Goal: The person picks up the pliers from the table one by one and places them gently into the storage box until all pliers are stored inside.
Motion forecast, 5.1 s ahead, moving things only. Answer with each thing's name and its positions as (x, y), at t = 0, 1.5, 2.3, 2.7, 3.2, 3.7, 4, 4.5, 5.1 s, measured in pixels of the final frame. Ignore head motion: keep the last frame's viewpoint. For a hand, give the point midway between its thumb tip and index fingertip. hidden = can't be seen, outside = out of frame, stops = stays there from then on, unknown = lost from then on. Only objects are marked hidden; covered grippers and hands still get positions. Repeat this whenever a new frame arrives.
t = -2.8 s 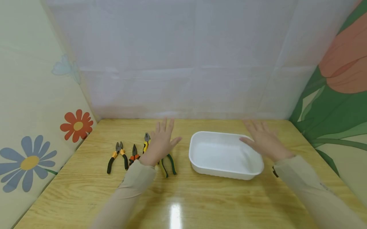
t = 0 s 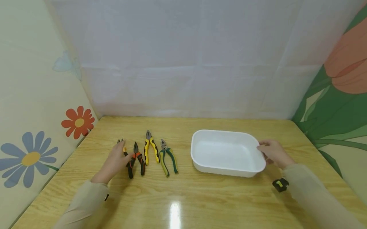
left hand: (130, 148) (125, 152) stops

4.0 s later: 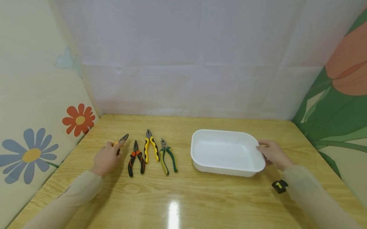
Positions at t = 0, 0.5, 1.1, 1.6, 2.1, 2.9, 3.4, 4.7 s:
light orange and black combination pliers: (118, 146) (117, 146) (119, 145) (121, 144) (124, 144) (133, 144) (138, 144) (152, 144)
left hand: (124, 149) (123, 150) (125, 150) (127, 149) (130, 150) (139, 149) (144, 151) (158, 151)

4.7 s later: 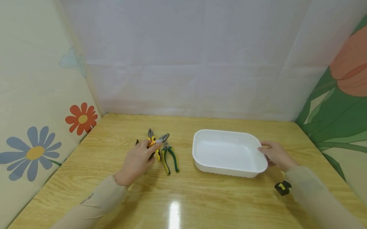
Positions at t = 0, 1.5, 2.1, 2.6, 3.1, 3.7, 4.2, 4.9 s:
light orange and black combination pliers: (154, 143) (170, 140) (173, 139) (177, 138) (182, 138) (187, 137) (194, 137) (204, 138)
left hand: (159, 150) (175, 147) (179, 146) (183, 146) (187, 145) (191, 143) (200, 144) (208, 146)

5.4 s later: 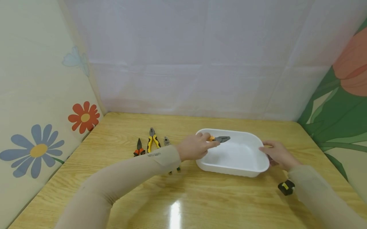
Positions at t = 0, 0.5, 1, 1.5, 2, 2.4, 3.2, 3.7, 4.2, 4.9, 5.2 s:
light orange and black combination pliers: (213, 139) (219, 139) (226, 142) (231, 147) (232, 151) (233, 156) (234, 161) (231, 160) stops
left hand: (217, 147) (224, 147) (232, 150) (235, 154) (235, 157) (236, 161) (237, 166) (236, 157) (227, 148) (217, 143) (210, 144)

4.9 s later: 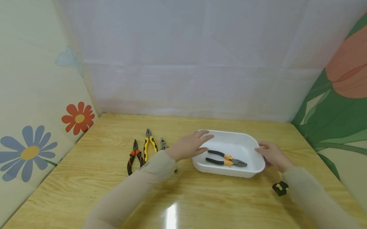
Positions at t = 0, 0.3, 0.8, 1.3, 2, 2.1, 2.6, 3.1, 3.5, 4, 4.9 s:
left hand: (214, 144) (207, 145) (199, 146) (188, 146) (174, 149) (171, 150) (163, 149) (156, 152) (153, 154) (149, 158) (145, 159)

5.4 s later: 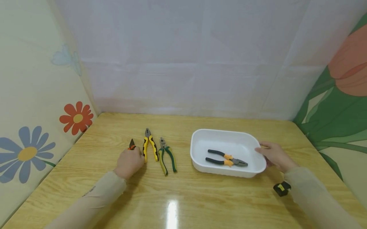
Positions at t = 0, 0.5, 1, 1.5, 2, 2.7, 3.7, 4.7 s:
red-orange and black needle-nose pliers: (132, 149) (128, 151) (127, 152) (125, 150) (127, 149) (131, 144) (138, 144) (141, 140)
left hand: (139, 158) (137, 158) (136, 156) (134, 152) (135, 151) (139, 148) (145, 148) (146, 147)

